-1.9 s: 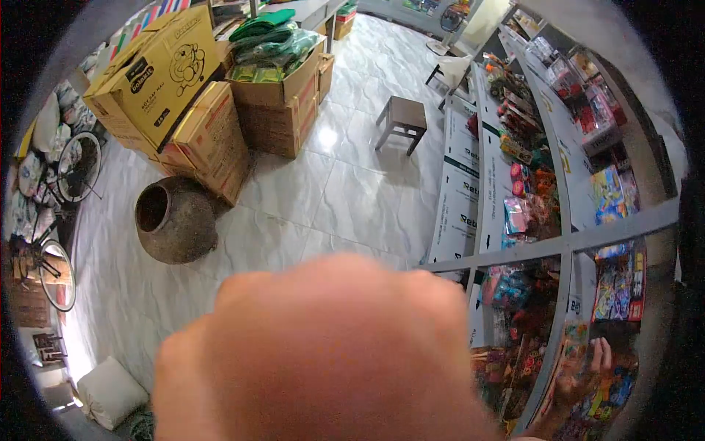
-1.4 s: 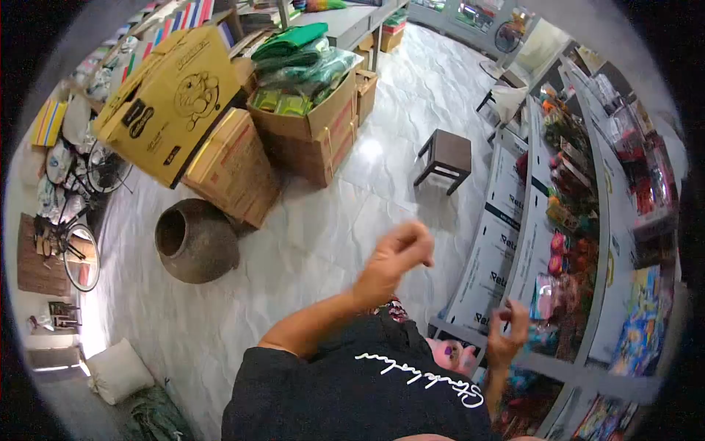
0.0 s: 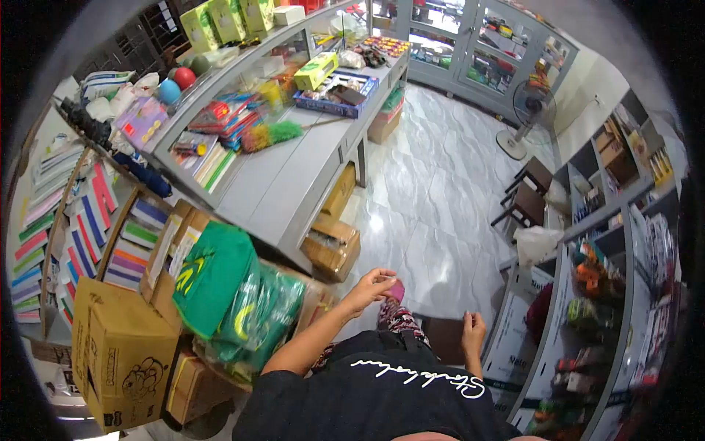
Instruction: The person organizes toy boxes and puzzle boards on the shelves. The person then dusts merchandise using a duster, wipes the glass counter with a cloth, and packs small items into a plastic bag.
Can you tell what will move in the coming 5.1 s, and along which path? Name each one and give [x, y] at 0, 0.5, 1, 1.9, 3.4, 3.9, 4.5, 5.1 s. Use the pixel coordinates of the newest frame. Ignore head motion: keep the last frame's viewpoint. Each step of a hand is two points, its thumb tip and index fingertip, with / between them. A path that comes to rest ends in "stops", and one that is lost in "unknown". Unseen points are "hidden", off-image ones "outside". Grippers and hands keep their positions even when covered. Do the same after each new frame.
green windowed product box: [316, 71] [316, 71] [319, 65] [329, 50] [240, 16] [253, 9] stops
left hand: [394, 280]/[395, 275] [386, 153]/[380, 156] [327, 77]/[307, 68] [331, 58]/[314, 47] [261, 20]/[233, 25] [269, 13]/[238, 19] [302, 33]/[286, 31] [355, 59]/[344, 69]
right hand: [468, 312]/[467, 318] [463, 202]/[466, 200] [448, 179]/[449, 177] [418, 97]/[417, 95] [391, 84]/[388, 81] [370, 84]/[379, 83] [381, 74]/[386, 66] [381, 61]/[377, 54]

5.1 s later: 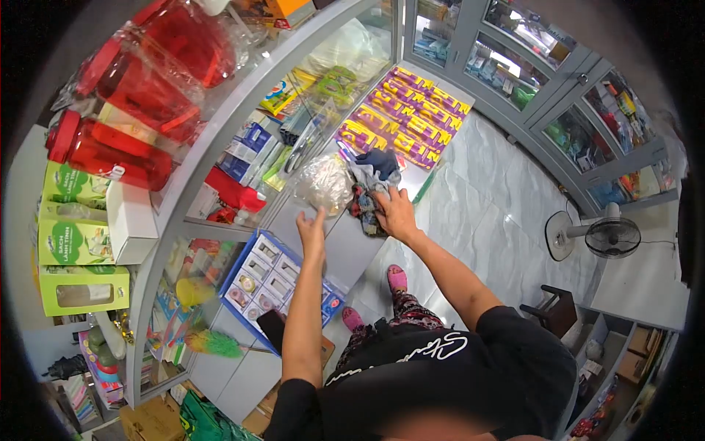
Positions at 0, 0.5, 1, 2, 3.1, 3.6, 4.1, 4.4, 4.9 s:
blue watch display box: [275, 291] [275, 291] [275, 291] [275, 291] [262, 319] [250, 322] stops
black smartphone: [272, 329] [272, 329] [272, 329] [272, 329] [272, 353] [262, 364] stops
plaid and grey cloth bundle: [371, 202] [357, 243] [341, 244] [318, 232] [318, 232] [318, 232] [294, 260] [283, 254] [283, 254]
navy blue cloth: [380, 164] [380, 164] [380, 164] [382, 225] [306, 301] [350, 232] [344, 249] [379, 217] [370, 213]
clear plastic bag of small items: [324, 183] [324, 183] [324, 183] [324, 183] [324, 183] [324, 183] [324, 183] [325, 184] [320, 197]
left hand: [322, 209]/[306, 212] [334, 224]/[353, 214] [321, 246]/[325, 237] [358, 235]/[372, 222] [245, 346]/[236, 342] [238, 323]/[221, 322] [292, 255]/[278, 240] [320, 199]/[296, 200] [318, 195]/[306, 199]
right hand: [379, 212]/[374, 191] [365, 245]/[365, 217] [364, 208]/[366, 190] [373, 234]/[368, 212] [294, 300]/[292, 294] [336, 237]/[335, 226] [350, 255]/[336, 244] [377, 222]/[371, 203] [374, 230]/[363, 208]

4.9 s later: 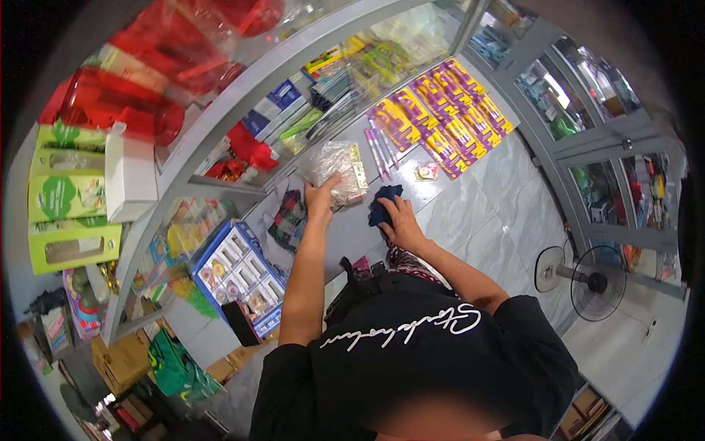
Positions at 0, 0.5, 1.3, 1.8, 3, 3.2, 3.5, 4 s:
navy blue cloth: [384, 206] [338, 150] [296, 282] stops
clear plastic bag of small items: [337, 173] [260, 270] [246, 285] [340, 228] [347, 206] [348, 216] [333, 249] [307, 200]
left hand: [337, 174]/[322, 172] [250, 285]/[256, 269] [240, 300]/[253, 280] [323, 244]/[330, 226] [311, 221]/[336, 207] [327, 232]/[327, 209] [350, 228]/[299, 172] [278, 189]/[282, 172]
right hand: [383, 225]/[379, 200] [324, 160]/[331, 137] [282, 287]/[279, 260] [346, 235]/[339, 223] [367, 178]/[361, 169] [322, 195]/[321, 185] [292, 225]/[284, 211] [418, 183]/[417, 162]

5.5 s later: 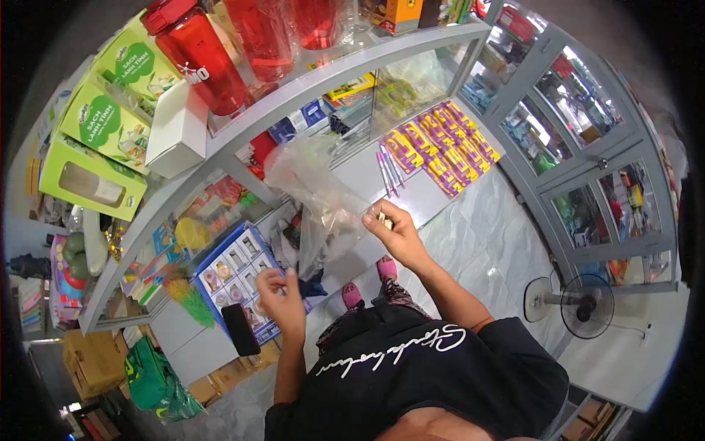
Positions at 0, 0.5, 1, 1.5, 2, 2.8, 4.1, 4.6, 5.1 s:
clear plastic bag of small items: [317, 207] [342, 227] [336, 231] [336, 216] [307, 208] [394, 135] [308, 197] [324, 196] [350, 184]
small colorful packet: [383, 219] [412, 232] [348, 226] [330, 218] hidden hidden hidden hidden hidden
bunch of purple pens: [389, 171] [389, 171] [389, 171] [389, 171] [389, 171] [389, 158] [316, 224] [320, 184] hidden
left hand: [291, 270]/[278, 271] [324, 242]/[301, 216] [302, 243]/[302, 221] [297, 242]/[296, 232] [165, 393]/[189, 360] [348, 176]/[327, 165] [261, 233]/[257, 206] [280, 213]/[274, 174] [310, 199]/[302, 155]
right hand: [363, 223]/[368, 227] [406, 233]/[408, 238] [345, 212]/[357, 191] [321, 209]/[336, 195] [421, 222]/[421, 216] [385, 175]/[398, 165] [308, 225]/[305, 226] [317, 204]/[327, 188] [438, 178]/[445, 169]

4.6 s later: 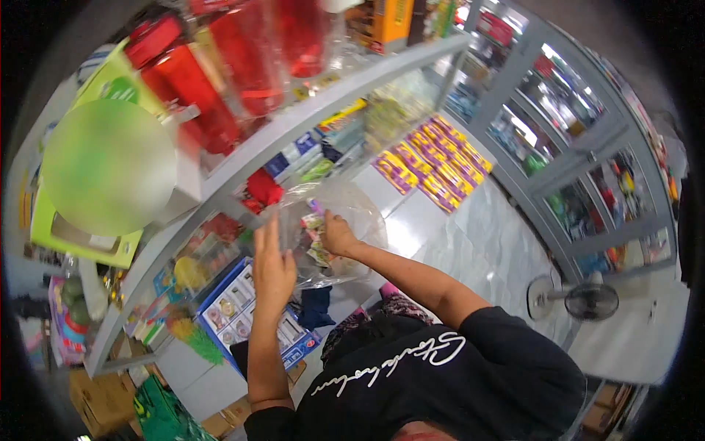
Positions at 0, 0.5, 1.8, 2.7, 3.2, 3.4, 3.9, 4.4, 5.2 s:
clear plastic bag of small items: [328, 232] [353, 217] [333, 227] [342, 221] [330, 232] [335, 231] [344, 226] [328, 220] [300, 227]
purple and yellow blister pack: [439, 193] [436, 188] [315, 219] [333, 217] hidden hidden hidden hidden hidden
purple and yellow blister pack: [456, 181] [456, 181] [456, 181] [447, 188] [328, 246] [317, 226] [348, 220] hidden hidden
purple and yellow blister pack: [395, 172] [395, 172] [395, 172] [395, 172] [395, 172] [395, 172] [395, 172] [393, 178] [316, 236]
left hand: [285, 253]/[275, 214] [314, 236]/[302, 191] [302, 241]/[294, 194] [308, 236]/[292, 191] [297, 241]/[284, 194] [299, 246]/[284, 199] [309, 242]/[293, 205] [310, 263]/[297, 241] [291, 277]/[272, 237]
right hand: [317, 235]/[326, 218] [435, 197]/[441, 187] [313, 237]/[324, 225] [453, 194]/[457, 189] [328, 251]/[340, 237] [314, 239]/[322, 224] [399, 169]/[407, 163] [395, 170]/[401, 167] [315, 225]/[311, 237]

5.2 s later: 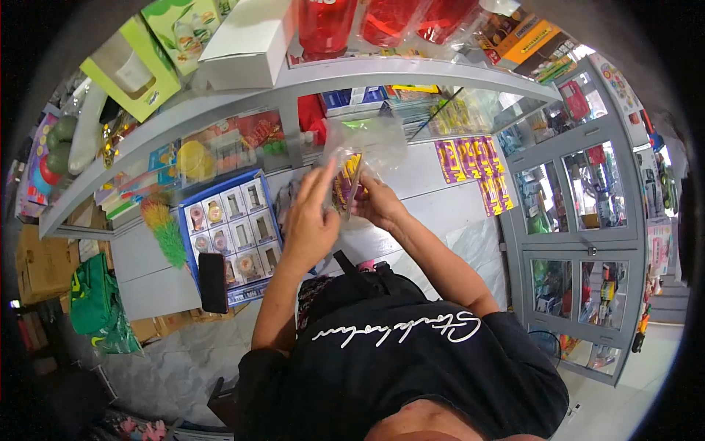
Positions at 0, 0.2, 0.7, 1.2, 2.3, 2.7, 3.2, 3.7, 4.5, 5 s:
clear plastic bag of small items: [361, 165] [362, 166] [388, 183] [404, 181] [395, 182] [409, 181] [405, 183] [386, 183] [395, 184] [408, 181]
purple and yellow blister pack: [349, 182] [351, 184] [385, 180] hidden hidden hidden hidden hidden hidden hidden
purple and yellow blister pack: [449, 161] [449, 161] [449, 161] [445, 155] [391, 187] hidden hidden hidden hidden hidden
purple and yellow blister pack: [467, 158] [467, 158] [467, 158] [467, 158] [467, 158] [466, 156] [473, 171] [364, 181] [398, 178] hidden
left hand: [322, 210]/[329, 160] [336, 214]/[347, 164] [357, 203]/[355, 148] [367, 195]/[364, 141] [352, 199]/[350, 143] [371, 195]/[369, 140] [369, 190]/[365, 141] [349, 206]/[361, 154] [334, 191]/[333, 138] [363, 200]/[368, 158]
right hand: [357, 172]/[345, 181] [343, 162]/[344, 171] [448, 226]/[428, 209] [447, 159]/[457, 157] [447, 232]/[433, 218] [468, 158]/[477, 157] [485, 170]/[477, 176] [370, 180]/[384, 175] [467, 228]/[454, 198] [478, 151]/[485, 151]

